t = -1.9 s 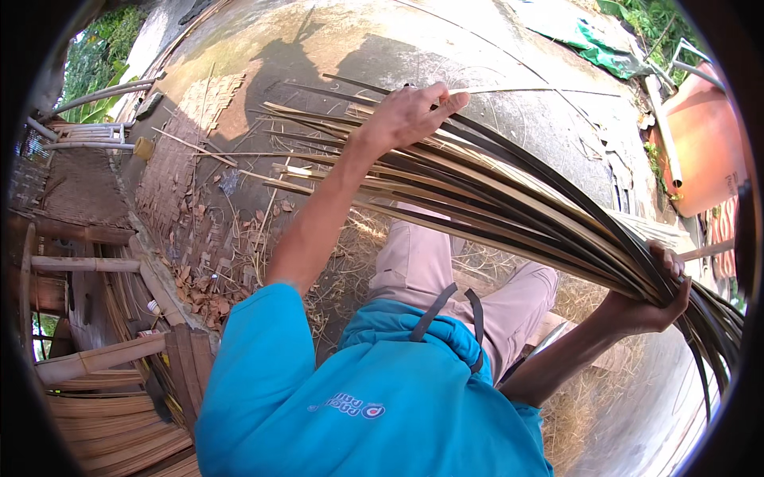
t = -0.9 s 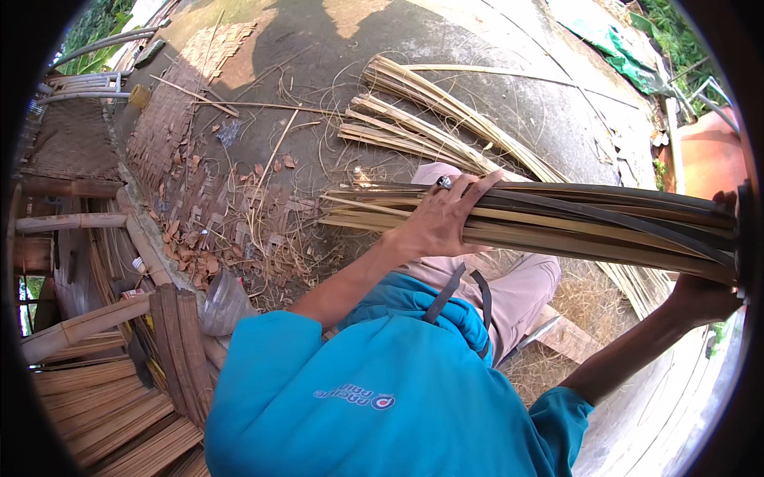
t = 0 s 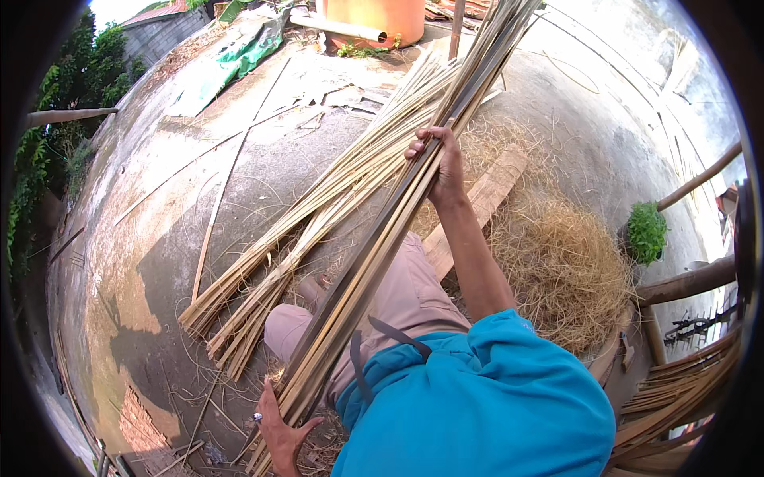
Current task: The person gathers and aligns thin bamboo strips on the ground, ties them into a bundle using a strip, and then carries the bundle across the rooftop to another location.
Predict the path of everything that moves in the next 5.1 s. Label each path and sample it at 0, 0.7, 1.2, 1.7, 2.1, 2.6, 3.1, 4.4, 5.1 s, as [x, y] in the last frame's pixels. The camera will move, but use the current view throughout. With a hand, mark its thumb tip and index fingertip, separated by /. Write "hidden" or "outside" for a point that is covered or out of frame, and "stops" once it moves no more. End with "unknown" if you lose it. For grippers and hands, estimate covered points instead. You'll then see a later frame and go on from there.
bundle of thin bamboo strips: [400, 215] [441, 199] [427, 213] [401, 217] [396, 226] [397, 226] [395, 230] [392, 236] [391, 235]
left hand: [323, 422]/[264, 382] [362, 336]/[351, 330] [352, 298]/[360, 321] [365, 292]/[352, 294] [334, 280]/[337, 288] [348, 277]/[342, 277] [346, 274]/[336, 264] [346, 279]/[344, 287] [349, 290]/[341, 291]
right hand: [432, 128]/[430, 130] [474, 110]/[473, 119] [453, 207]/[448, 213] [416, 201]/[413, 204] [414, 218]/[410, 221] [412, 212]/[416, 206] [399, 223]/[410, 220] [407, 210]/[401, 216] [393, 215]/[402, 226]

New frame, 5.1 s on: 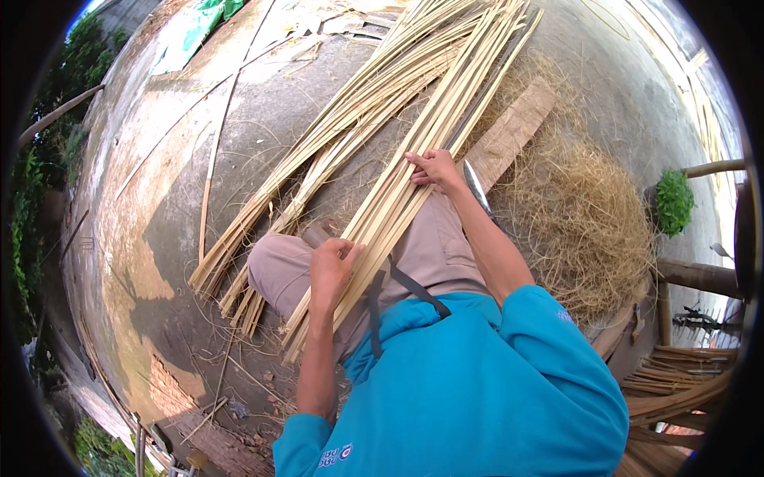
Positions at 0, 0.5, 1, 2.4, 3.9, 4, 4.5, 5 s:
left hand: [358, 246]/[351, 245] [343, 231]/[340, 234] [342, 230]/[338, 239] [336, 242]/[329, 254] [371, 240]/[360, 238] [372, 240]/[360, 238] [376, 238]/[363, 237] [382, 254]/[366, 241]
right hand: [408, 154]/[418, 166] [398, 168]/[404, 162] [397, 168]/[385, 160] [399, 182]/[393, 164] [434, 167]/[429, 167] stops

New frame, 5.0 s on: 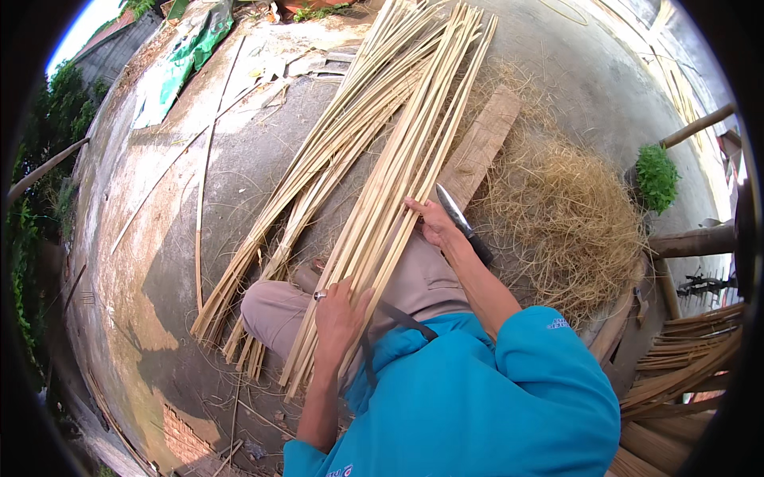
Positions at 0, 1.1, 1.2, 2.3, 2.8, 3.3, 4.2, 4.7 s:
left hand: [365, 288]/[349, 277] [351, 283]/[341, 273] [352, 284]/[341, 272] [348, 288]/[338, 274] [347, 285]/[340, 278] [349, 284]/[345, 278] [351, 280]/[347, 282] [350, 286]/[345, 285]
right hand: [409, 198]/[404, 198] [404, 193]/[398, 195] [405, 194]/[399, 196] [393, 189]/[394, 194] [414, 193]/[408, 200] [401, 186]/[398, 202] [395, 188]/[399, 187] [402, 193]/[406, 188]

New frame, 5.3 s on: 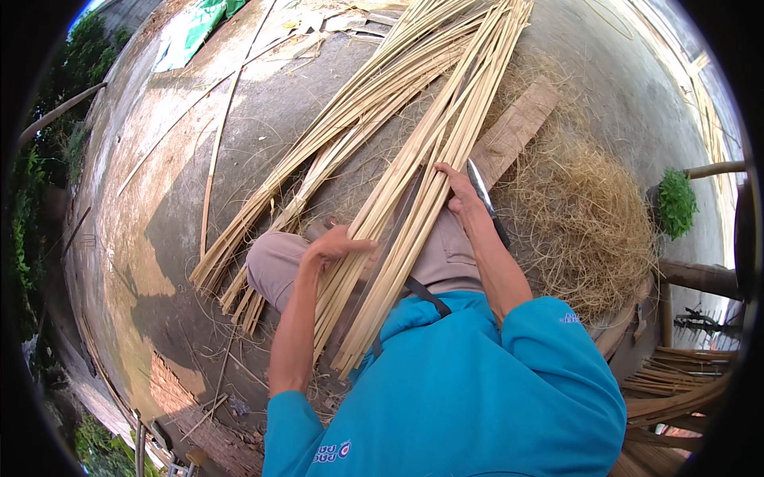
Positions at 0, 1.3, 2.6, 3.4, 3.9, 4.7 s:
bundle of thin bamboo strips: [420, 176] [418, 176] [415, 175] [418, 176] [424, 176] [397, 226]
left hand: [374, 246]/[369, 246] [380, 263]/[378, 266] [339, 227]/[338, 236] [342, 235]/[341, 241] [365, 245]/[370, 252] [248, 351]/[260, 320]
right hand: [434, 163]/[432, 162] [432, 161]/[430, 159] [378, 191]/[375, 172] [363, 217]/[370, 208] [367, 221]/[370, 212] [441, 145]/[435, 148]

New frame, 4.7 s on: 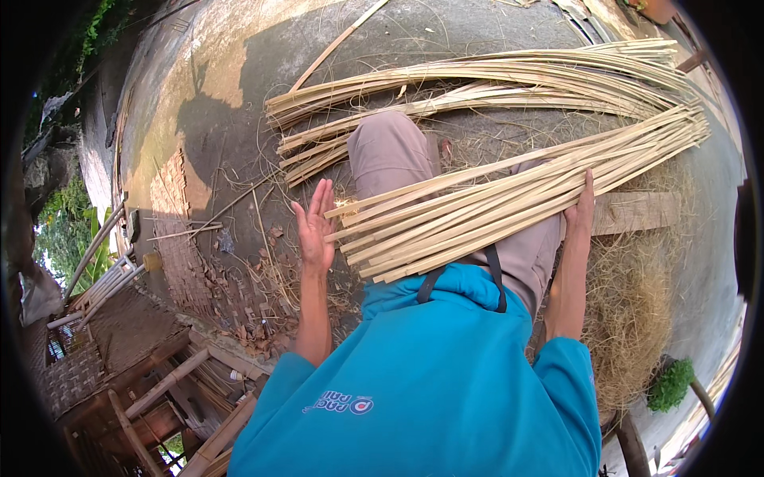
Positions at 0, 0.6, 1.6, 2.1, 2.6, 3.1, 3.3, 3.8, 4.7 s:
bundle of thin bamboo strips: [513, 200] [536, 191] [565, 177] [589, 193] [586, 207] [597, 217] [598, 210] [580, 221] [580, 223]
left hand: [291, 203]/[323, 181] [351, 202]/[348, 183] [516, 214]/[507, 212] [464, 274]/[455, 259] [364, 294]/[364, 269] [439, 255]/[441, 234] [495, 255]/[488, 241] [498, 266]/[489, 263] [502, 264]/[493, 263]
right hand: [586, 170]/[575, 167] [588, 173]/[578, 162] [575, 166]/[567, 180] [620, 191]/[596, 163] [589, 221]/[568, 199] [643, 213]/[630, 195] [654, 199]/[639, 184] [623, 222]/[617, 229] [610, 203]/[606, 211]

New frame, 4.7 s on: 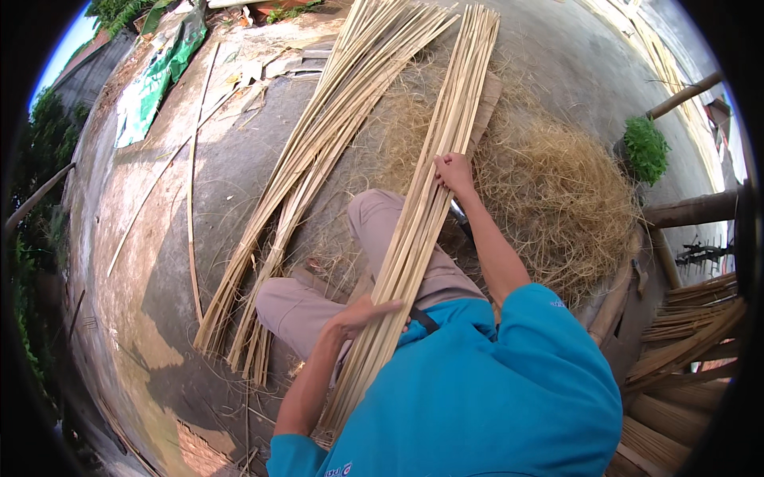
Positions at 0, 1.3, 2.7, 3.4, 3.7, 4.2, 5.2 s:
bundle of thin bamboo strips: [426, 205] [425, 198] [352, 266] [348, 279] [362, 276] [376, 250] [420, 210]
left hand: [402, 303]/[404, 304] [408, 309]/[406, 305] [251, 393]/[265, 369] [246, 392]/[270, 368] [288, 387]/[287, 375] [289, 390]/[303, 384] [405, 318]/[395, 318]
right hand: [435, 159]/[440, 165] [432, 163]/[437, 166] [390, 172]/[378, 173] [390, 182]/[376, 186] [396, 181]/[385, 184] [390, 199]/[379, 202] [468, 183]/[426, 181]

